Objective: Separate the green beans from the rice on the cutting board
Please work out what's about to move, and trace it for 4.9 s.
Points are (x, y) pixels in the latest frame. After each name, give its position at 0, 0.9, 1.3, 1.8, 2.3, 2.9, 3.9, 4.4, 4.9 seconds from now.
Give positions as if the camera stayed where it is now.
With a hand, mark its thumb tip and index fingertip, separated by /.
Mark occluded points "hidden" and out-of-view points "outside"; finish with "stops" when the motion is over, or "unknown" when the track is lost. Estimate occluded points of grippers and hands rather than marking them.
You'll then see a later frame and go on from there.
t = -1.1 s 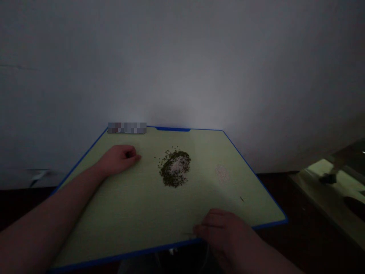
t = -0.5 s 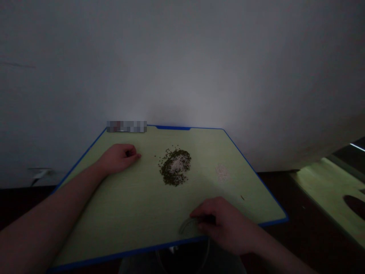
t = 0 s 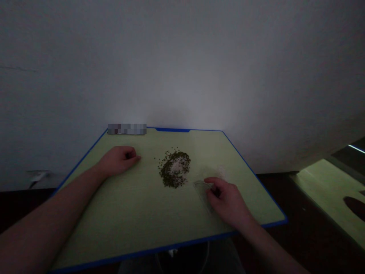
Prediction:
clear plastic protractor: (205, 193) (214, 189) (207, 186) (213, 158) (199, 163) (207, 182) (219, 182) (198, 174) (197, 181)
right hand: (209, 190)/(203, 182) (216, 185)/(210, 182) (211, 182)/(205, 179) (216, 158)/(213, 151) (202, 162)/(199, 155) (211, 179)/(208, 175) (222, 178)/(219, 173) (205, 173)/(196, 168) (206, 180)/(197, 177)

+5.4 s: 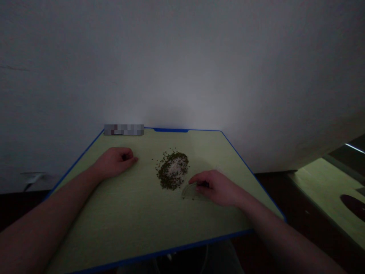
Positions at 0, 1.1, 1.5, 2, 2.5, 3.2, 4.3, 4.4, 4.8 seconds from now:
clear plastic protractor: (191, 192) (196, 222) (193, 233) (194, 190) (191, 189) (183, 185) (177, 191) (175, 193) (164, 203)
right hand: (199, 189)/(189, 185) (208, 220)/(195, 214) (206, 229)/(192, 224) (200, 188)/(193, 181) (198, 188)/(191, 181) (192, 185)/(182, 179) (186, 189)/(176, 182) (186, 191)/(173, 185) (172, 194)/(157, 195)

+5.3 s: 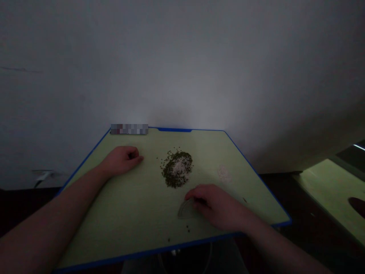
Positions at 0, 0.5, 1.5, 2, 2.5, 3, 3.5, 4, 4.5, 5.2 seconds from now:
clear plastic protractor: (188, 209) (199, 229) (165, 234) (195, 234) (184, 197) (201, 194) (214, 180) (198, 184) (199, 180) (207, 162)
right hand: (198, 204)/(185, 202) (212, 225)/(198, 218) (172, 223)/(155, 227) (201, 228)/(185, 232) (188, 215)/(184, 214) (207, 203)/(202, 202) (216, 192)/(213, 195) (201, 194)/(199, 199) (205, 191)/(201, 194) (217, 162)/(214, 165)

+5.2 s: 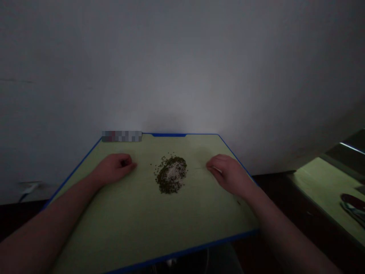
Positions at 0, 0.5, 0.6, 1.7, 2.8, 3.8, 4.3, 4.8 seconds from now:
clear plastic protractor: (200, 167) (190, 176) (193, 178) (192, 195) (203, 185) (198, 166) (199, 172) (195, 169)
right hand: (209, 167)/(206, 170) (199, 172)/(196, 177) (202, 173)/(198, 178) (198, 191)/(198, 197) (207, 179)/(208, 187) (205, 161)/(201, 165) (207, 166)/(204, 171) (203, 169)/(196, 171)

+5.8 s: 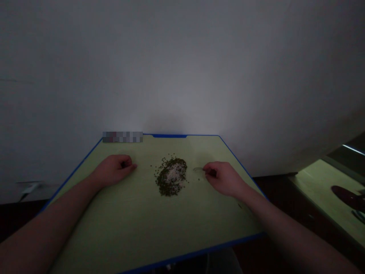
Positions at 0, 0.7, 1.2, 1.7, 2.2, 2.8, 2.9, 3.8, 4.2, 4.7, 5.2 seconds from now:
clear plastic protractor: (200, 171) (202, 188) (196, 180) (196, 180) (193, 183) (194, 187) (194, 187) (190, 185) (191, 190) (199, 192) (193, 217)
right hand: (210, 174)/(204, 175) (211, 192)/(204, 183) (207, 182)/(197, 177) (208, 184)/(198, 178) (207, 185)/(196, 181) (207, 187)/(197, 186) (206, 188)/(195, 186) (204, 185)/(193, 182) (204, 189)/(193, 187) (208, 192)/(199, 185) (207, 215)/(194, 210)

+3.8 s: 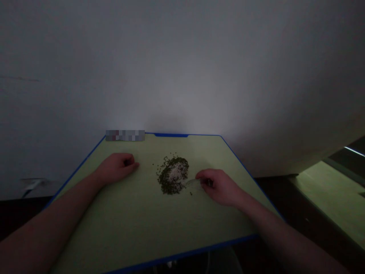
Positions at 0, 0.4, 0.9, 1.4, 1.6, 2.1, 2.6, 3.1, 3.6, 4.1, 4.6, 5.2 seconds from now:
clear plastic protractor: (192, 183) (193, 189) (201, 191) (195, 216) (197, 225) (197, 238) (191, 235) (194, 230) (196, 237) (188, 200) (186, 232) (197, 205)
right hand: (206, 184)/(195, 181) (206, 188)/(195, 186) (210, 191)/(201, 184) (208, 213)/(196, 209) (213, 224)/(200, 219) (215, 236)/(198, 230) (209, 232)/(193, 226) (207, 227)/(194, 221) (210, 231)/(197, 227) (198, 197)/(187, 192) (200, 226)/(186, 220) (211, 203)/(201, 200)

